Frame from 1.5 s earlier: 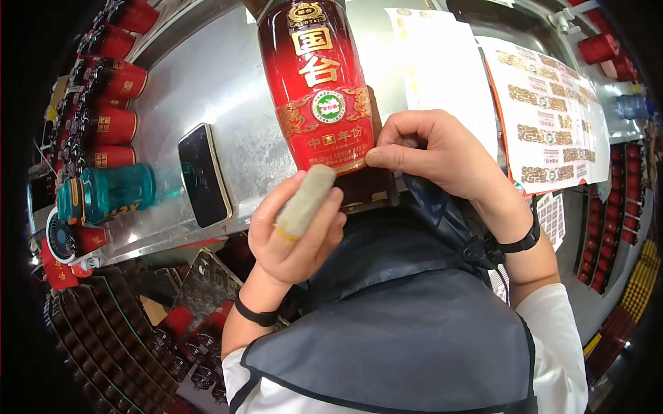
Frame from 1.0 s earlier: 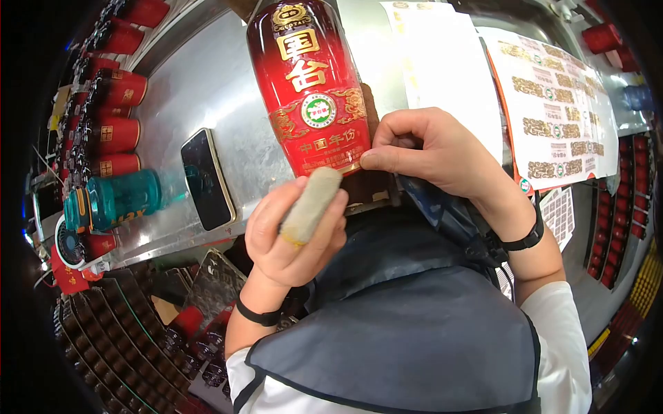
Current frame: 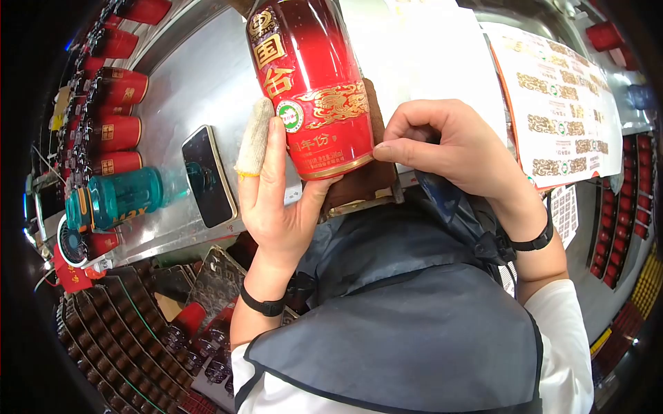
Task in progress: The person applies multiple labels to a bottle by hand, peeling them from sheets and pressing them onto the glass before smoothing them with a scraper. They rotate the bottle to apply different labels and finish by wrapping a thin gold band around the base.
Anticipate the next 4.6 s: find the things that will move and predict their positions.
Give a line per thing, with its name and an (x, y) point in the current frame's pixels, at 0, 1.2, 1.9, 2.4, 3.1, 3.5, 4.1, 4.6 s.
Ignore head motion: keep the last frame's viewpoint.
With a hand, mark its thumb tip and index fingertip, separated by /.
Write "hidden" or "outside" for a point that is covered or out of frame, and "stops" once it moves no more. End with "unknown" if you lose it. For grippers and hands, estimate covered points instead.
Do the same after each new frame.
thin gold band: (340, 169) (361, 160) (345, 166) (340, 169) (351, 163) (344, 167) (339, 169) (355, 163)
left hand: (336, 167)/(277, 115) (344, 198)/(357, 182) (333, 162)/(282, 113) (326, 167)/(273, 121) (334, 201)/(344, 186) (336, 166)/(310, 120) (319, 164)/(276, 123) (339, 203)/(342, 185)
right hand: (377, 150)/(394, 158) (368, 155)/(387, 162) (396, 153)/(406, 158) (377, 151)/(391, 158) (369, 153)/(386, 161) (380, 155)/(394, 162) (378, 150)/(392, 157) (371, 152)/(387, 158)

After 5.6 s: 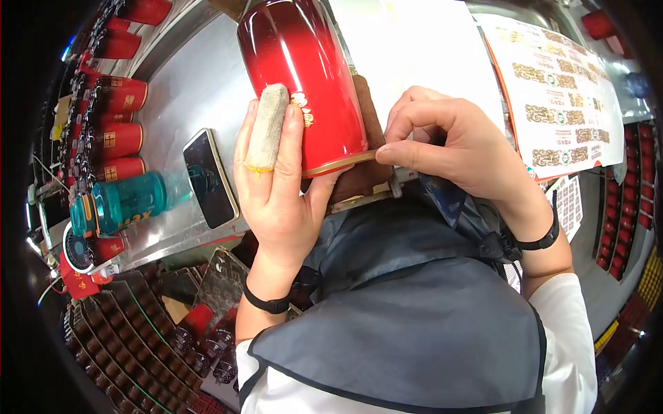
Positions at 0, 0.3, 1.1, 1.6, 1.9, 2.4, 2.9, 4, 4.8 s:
thin gold band: (340, 164) (335, 165) (332, 165) (355, 155) (345, 162) (343, 163) (336, 164) stops
blue scraper card: (445, 199) (439, 192) (426, 188) (426, 186) (425, 187) (440, 196) (436, 190) (428, 187) (426, 186)
left hand: (337, 156)/(295, 101) (334, 158)/(278, 108) (332, 159)/(273, 113) (347, 194)/(358, 177) (339, 205)/(350, 187) (338, 155)/(312, 106) (326, 159)/(273, 115) (319, 159)/(271, 119) (311, 162)/(269, 125)
right hand: (386, 156)/(396, 155) (382, 154)/(391, 153) (367, 149)/(382, 148) (366, 150)/(384, 149) (367, 152)/(384, 149) (378, 154)/(388, 148) (376, 147)/(389, 146) (369, 148)/(386, 148) (369, 145)/(383, 147)

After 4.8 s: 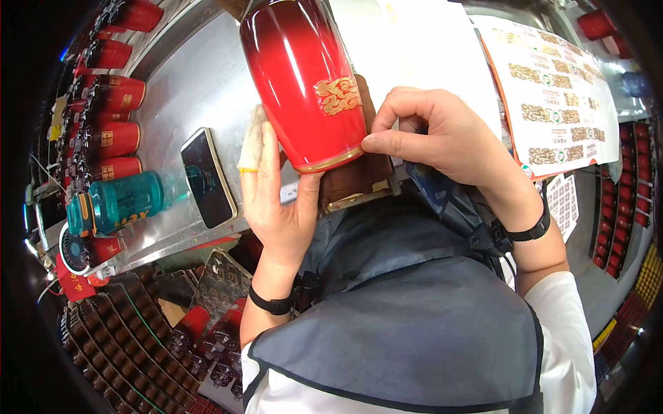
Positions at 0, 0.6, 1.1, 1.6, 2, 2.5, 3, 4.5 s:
thin gold band: (331, 162) (335, 161) (318, 166) (326, 164) (334, 161) (327, 164) (334, 161) (335, 160)
blue scraper card: (426, 182) (408, 122) (395, 149) (399, 150) (400, 148) (400, 148) (399, 143) (406, 141)
left hand: (311, 159)/(270, 122) (318, 187)/(278, 146) (343, 191)/(335, 158) (352, 192)/(345, 157) (328, 190)/(315, 154) (352, 190)/(344, 159) (326, 197)/(314, 166) (346, 190)/(344, 162)
right hand: (369, 142)/(383, 144) (403, 95)/(390, 85) (386, 154)/(374, 113) (387, 154)/(375, 113) (388, 148)/(379, 113) (386, 150)/(377, 114) (388, 145)/(380, 111) (394, 141)/(386, 106)

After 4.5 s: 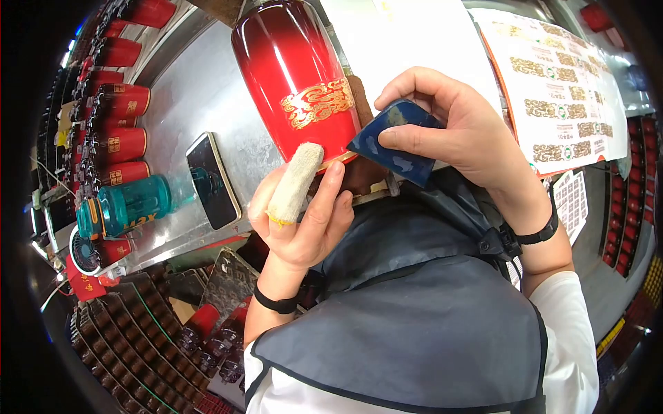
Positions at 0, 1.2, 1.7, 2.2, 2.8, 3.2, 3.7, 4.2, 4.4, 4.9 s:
thin gold band: (329, 164) (343, 158) stops
blue scraper card: (398, 143) (427, 56) (395, 57) (377, 52) (377, 50) (385, 35) (379, 36) (367, 47) (366, 54) (367, 56)
left hand: (342, 192)/(337, 165) (319, 209)/(322, 184) (315, 199)/(326, 188) (310, 199)/(316, 188) (312, 200)/(319, 190) (306, 199)/(317, 189) (305, 199)/(315, 189) (301, 198)/(315, 189) stops
right hand: (385, 143)/(377, 108) (359, 19)/(370, 48) (290, 64)/(313, 52) (275, 53)/(307, 51) (283, 42)/(321, 61) (275, 40)/(315, 52) (275, 41)/(311, 48) (272, 58)/(306, 50) (278, 57)/(294, 59) (284, 62)/(296, 63)

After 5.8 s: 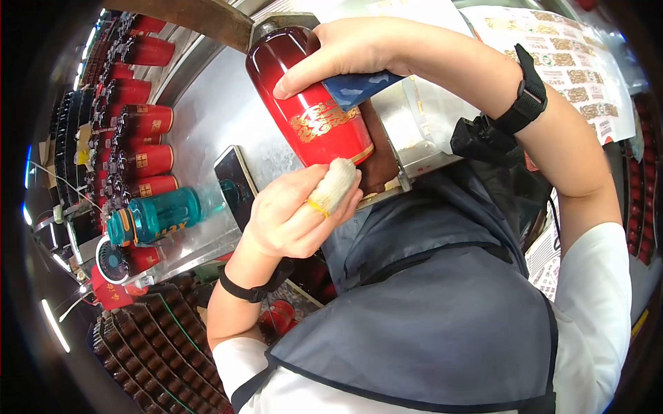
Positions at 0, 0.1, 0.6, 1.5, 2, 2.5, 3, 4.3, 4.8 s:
red glass bottle: (308, 99) (308, 97) (304, 97) (309, 94) (309, 99) (295, 97) (288, 103) (296, 101) (290, 102)
thin gold band: (362, 155) (367, 152) (352, 164) (351, 169) (342, 175) (323, 173) (315, 175) (319, 175) (312, 175)
blue scraper card: (357, 88) (358, 88) (435, 21) outside outside outside (344, 122) (354, 104) (352, 108)
square gold character label: hidden hidden hidden outside outside outside (293, 81) stops
left hand: (343, 181)/(352, 177) (357, 176)/(365, 171) (337, 197)/(345, 184) (340, 172)/(308, 126) (350, 165)/(261, 110) (350, 165)/(244, 99) (292, 122)/(253, 85) (256, 88)/(261, 68) (269, 89)/(261, 65)
right hand: (279, 103)/(306, 83) (279, 103)/(305, 84) outside/(372, 11) outside outside outside (296, 86)/(304, 51) (292, 77)/(309, 39) (294, 81)/(309, 40)

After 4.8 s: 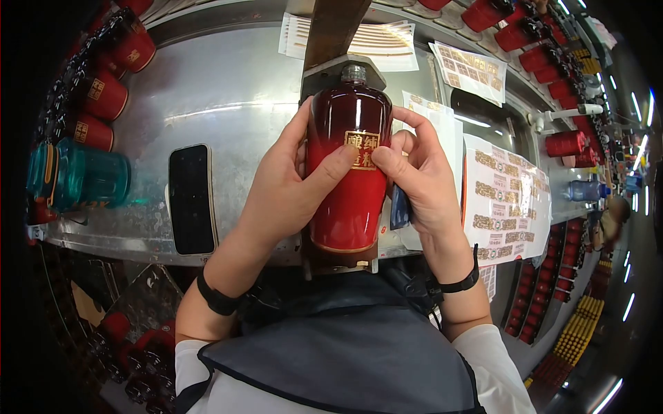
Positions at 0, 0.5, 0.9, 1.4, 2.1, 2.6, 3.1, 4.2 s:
blue scraper card: (400, 207) (416, 188) (393, 205) (424, 192) (387, 212) (387, 212) (387, 212) (396, 211)
left hand: (351, 147)/(329, 99) (339, 139)/(329, 99) (343, 141)/(333, 102) (355, 142)/(344, 108) stops
right hand: (371, 154)/(386, 113) (427, 125)/(398, 115) (394, 194)/(400, 163) (429, 177)/(430, 160) (388, 199)/(398, 175) (385, 198)/(398, 176) (386, 196)/(398, 174) (370, 156)/(395, 134)

